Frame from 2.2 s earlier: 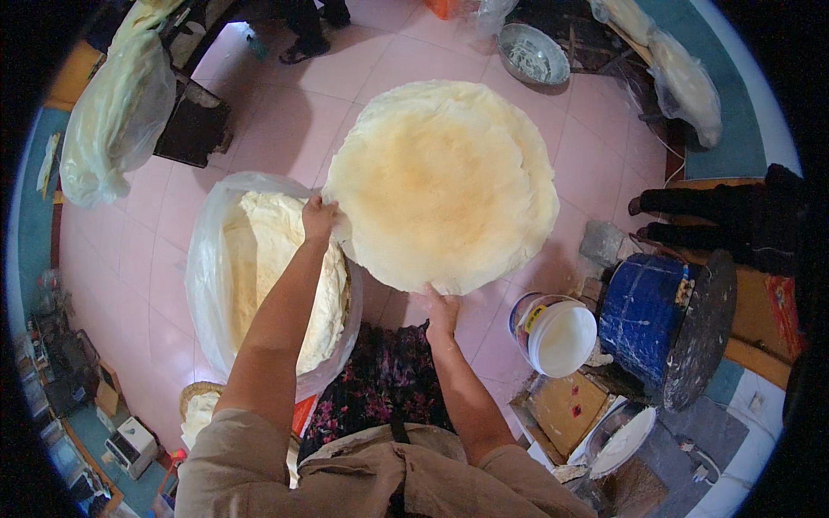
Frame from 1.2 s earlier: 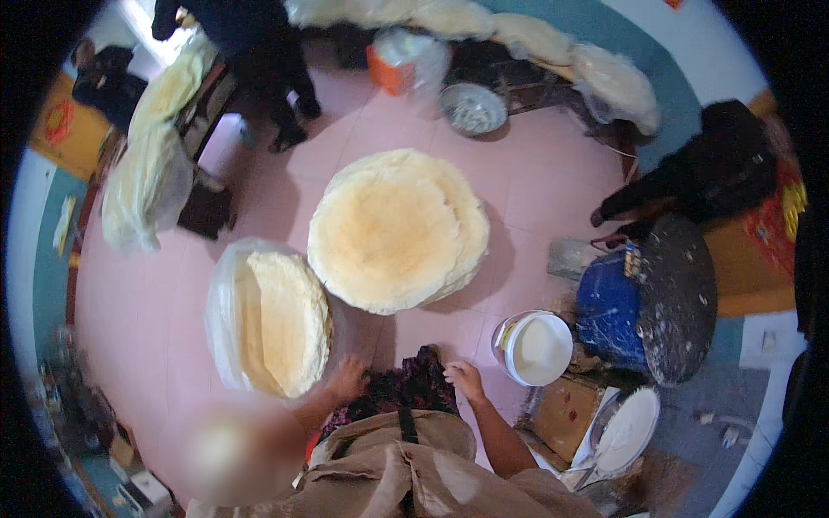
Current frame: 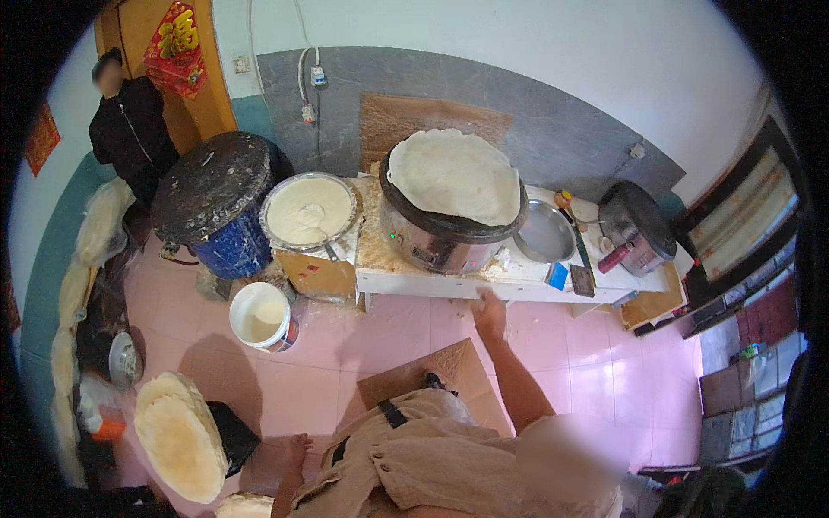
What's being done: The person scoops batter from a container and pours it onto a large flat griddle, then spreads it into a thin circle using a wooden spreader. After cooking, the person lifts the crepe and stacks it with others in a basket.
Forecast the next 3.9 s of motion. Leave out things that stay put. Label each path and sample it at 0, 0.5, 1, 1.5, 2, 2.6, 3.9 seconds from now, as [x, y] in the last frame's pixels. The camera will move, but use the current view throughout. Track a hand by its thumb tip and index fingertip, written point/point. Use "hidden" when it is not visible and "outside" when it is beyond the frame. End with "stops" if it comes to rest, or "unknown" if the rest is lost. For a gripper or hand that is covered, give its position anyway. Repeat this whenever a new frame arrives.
large pale crepe: [453, 176] [463, 178] [461, 162] [454, 148] [460, 125] [481, 150] outside
left hand: [304, 435]/[306, 433] [355, 437]/[354, 434] [352, 442]/[351, 438] [357, 457]/[355, 456] [348, 459]/[348, 456] [376, 239]/[338, 224] outside
right hand: [472, 304]/[482, 290] [468, 229]/[470, 220] [479, 184]/[480, 183] [485, 145]/[490, 144] [493, 113]/[497, 111] [533, 80]/[534, 81] outside

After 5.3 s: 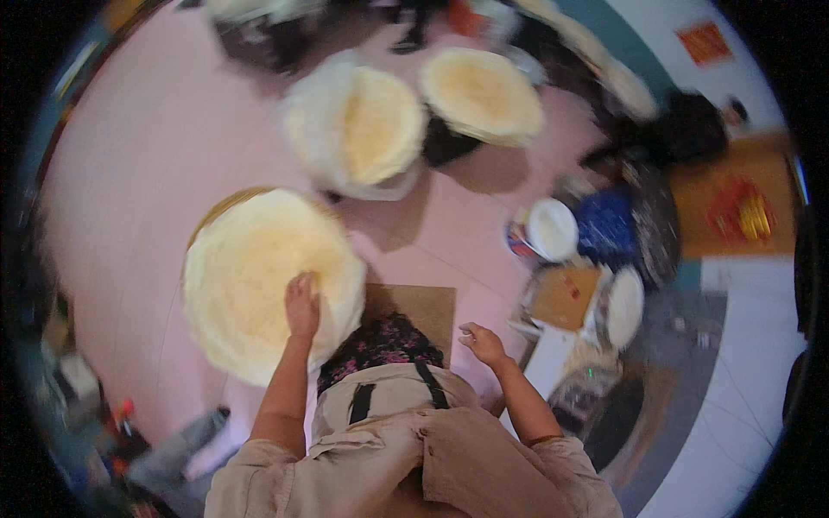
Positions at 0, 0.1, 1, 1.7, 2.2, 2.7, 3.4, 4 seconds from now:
large pale crepe: [272, 285] [276, 285] [366, 265] [366, 265] hidden hidden hidden hidden
metal ladle: [605, 307] [605, 307] [605, 307] [605, 307] [608, 311] [630, 297] [607, 283] [607, 305]
flat wooden spreader: hidden hidden [528, 469] [496, 491] [510, 495] [527, 499] [511, 507] [515, 506]
left hand: [316, 295]/[310, 274] [320, 283]/[312, 262] [473, 350]/[479, 345] [565, 299]/[555, 293] [609, 318]/[608, 320] [623, 294]/[633, 292] [601, 290]/[603, 283] [608, 309]/[604, 311]
right hand: [462, 340]/[464, 329] [474, 351]/[476, 340] [513, 477]/[510, 474] [493, 485]/[489, 492] [513, 496]/[506, 502] [530, 503]/[527, 509] [515, 511]/[507, 517] [520, 509]/[508, 513]

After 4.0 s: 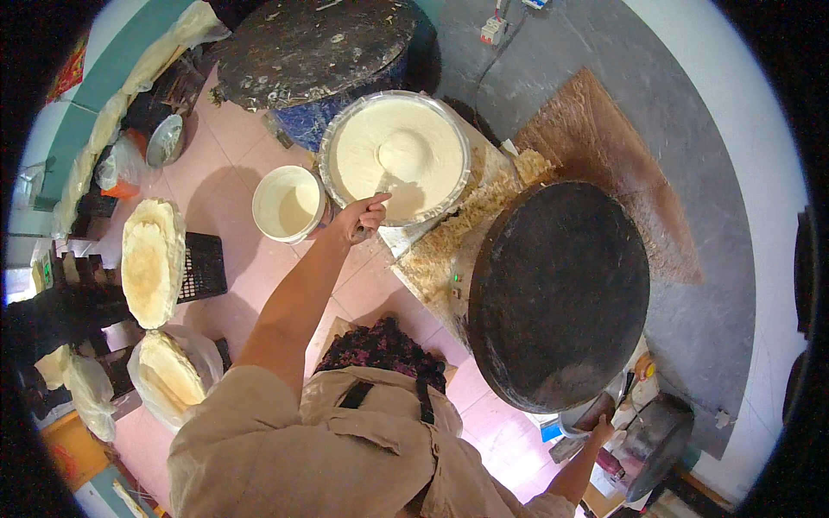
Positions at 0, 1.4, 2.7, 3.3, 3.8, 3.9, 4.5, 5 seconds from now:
metal ladle: [385, 183] [370, 164] [363, 185] [448, 164] [553, 195] [552, 197] stops
flat wooden spreader: [596, 413] [608, 396] [611, 398] [637, 375] [642, 220] [640, 211] [627, 209] [623, 220]
left hand: [377, 200]/[389, 195] [357, 190]/[377, 188] [354, 210]/[373, 207] [451, 201]/[467, 202] [566, 234]/[564, 231] [563, 240]/[560, 235] [560, 245]/[557, 232] [561, 247]/[561, 233]
right hand: [605, 412]/[600, 421] [615, 397]/[626, 400] [618, 400]/[618, 405] [639, 383]/[643, 376] [646, 245]/[654, 239] [642, 230]/[651, 227] [630, 231]/[636, 226] [630, 243]/[636, 236]

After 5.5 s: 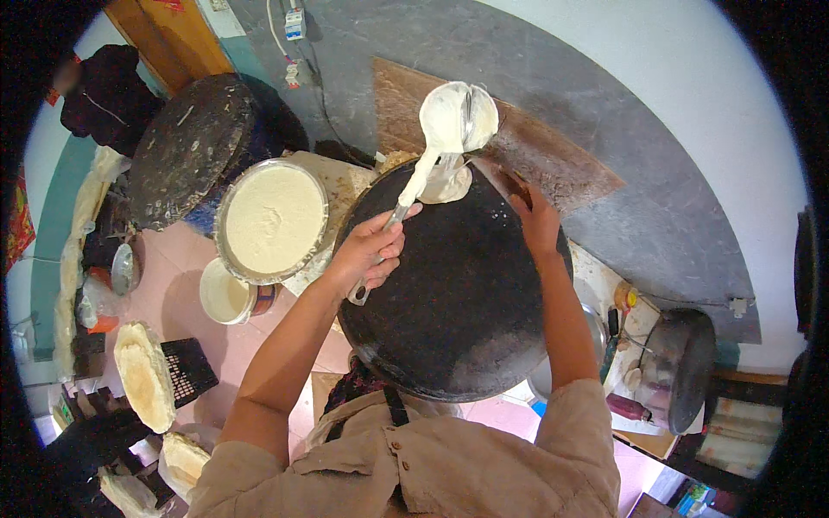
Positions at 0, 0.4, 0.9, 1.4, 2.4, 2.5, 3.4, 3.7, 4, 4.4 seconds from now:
metal ladle: [417, 181] [381, 178] [333, 195] [264, 243] [255, 280] stops
flat wooden spreader: [499, 177] [473, 151] [464, 161] [419, 200] [385, 238] [386, 247] [430, 311] [386, 313] [428, 322] [416, 349]
left hand: [401, 224]/[416, 210] [360, 229]/[383, 214] [314, 249]/[338, 234] [261, 288]/[279, 276] [251, 307]/[266, 308] [251, 311]/[267, 312] [283, 384]/[294, 382] [298, 415]/[305, 409] [350, 462]/[355, 453] [359, 464]/[363, 455]
right hand: [516, 197]/[524, 183] [483, 166]/[489, 153] [472, 176]/[481, 164] [437, 214]/[444, 201] [410, 239]/[413, 227] [413, 250]/[416, 239] [456, 311]/[453, 299] [414, 301]/[406, 292] [455, 311]/[447, 300] [437, 330]/[424, 325]

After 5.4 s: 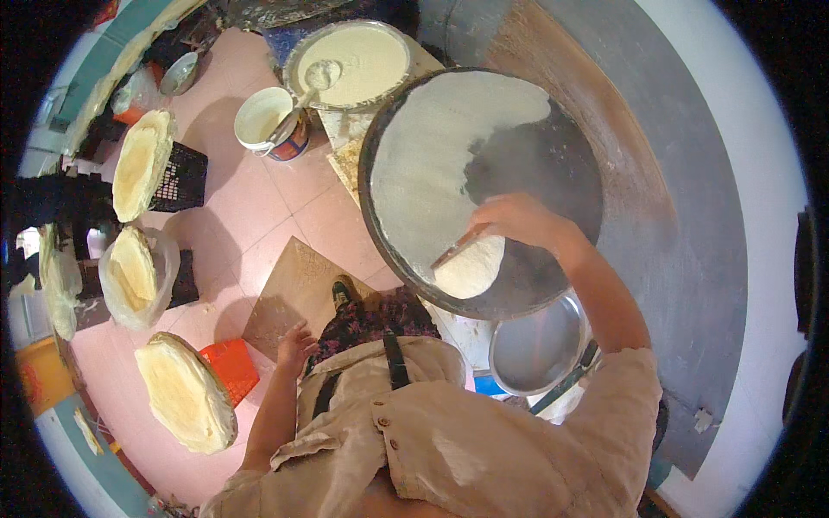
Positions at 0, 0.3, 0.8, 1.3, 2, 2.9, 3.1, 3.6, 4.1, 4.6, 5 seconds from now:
flat wooden spreader: [460, 245] [515, 250] [448, 260] [551, 242] [557, 235] [570, 191] [581, 178] [564, 128] [612, 223] [599, 162] [571, 128]
left hand: [296, 326]/[305, 323] [310, 306]/[317, 304] [312, 279]/[320, 280] [292, 287]/[300, 287] [297, 292]/[304, 293] [306, 310]/[311, 306] [306, 312]/[312, 308] [298, 311]/[307, 309] [297, 266]/[303, 267] [280, 251]/[287, 255] [285, 247]/[293, 251]
right hand: [488, 233]/[478, 225] [536, 267]/[540, 258] [453, 285]/[465, 283] [546, 261]/[560, 258] [562, 260]/[574, 254] [587, 213]/[589, 200] [588, 218]/[591, 208] [583, 148]/[586, 137] [616, 223]/[619, 233] [600, 167]/[610, 171] [576, 135]/[589, 133]

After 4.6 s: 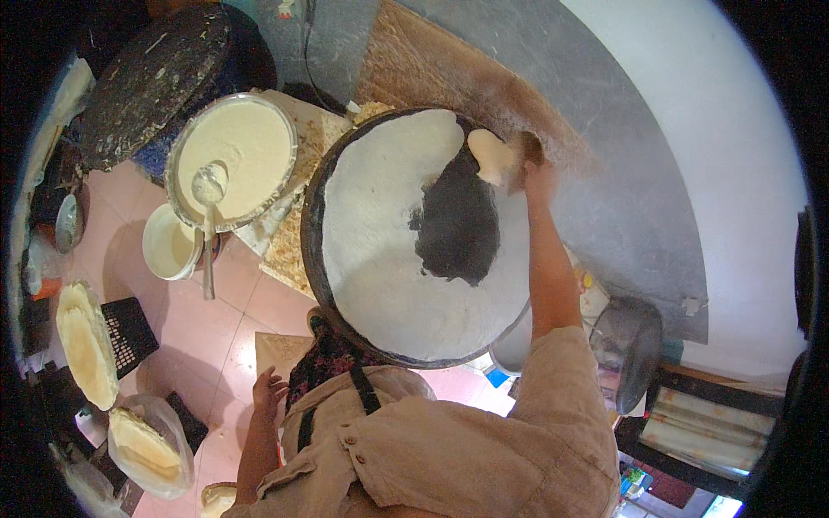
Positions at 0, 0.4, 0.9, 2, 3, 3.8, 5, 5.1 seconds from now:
flat wooden spreader: [522, 155] [484, 132] [461, 143] [423, 189] [503, 243] [474, 225] [517, 169] [525, 173]
left hand: [267, 371]/[273, 367] [270, 366]/[277, 362] [274, 367]/[280, 363] [286, 370]/[290, 366] [293, 373]/[298, 369] [280, 364]/[284, 360] [291, 373]/[296, 370] [290, 370]/[295, 367]
right hand: [525, 161]/[534, 159] [493, 139]/[503, 129] [484, 156]/[486, 145] [459, 203]/[454, 191] [522, 257]/[512, 248] [497, 249]/[500, 236] [525, 179]/[521, 170] [533, 185]/[533, 178]

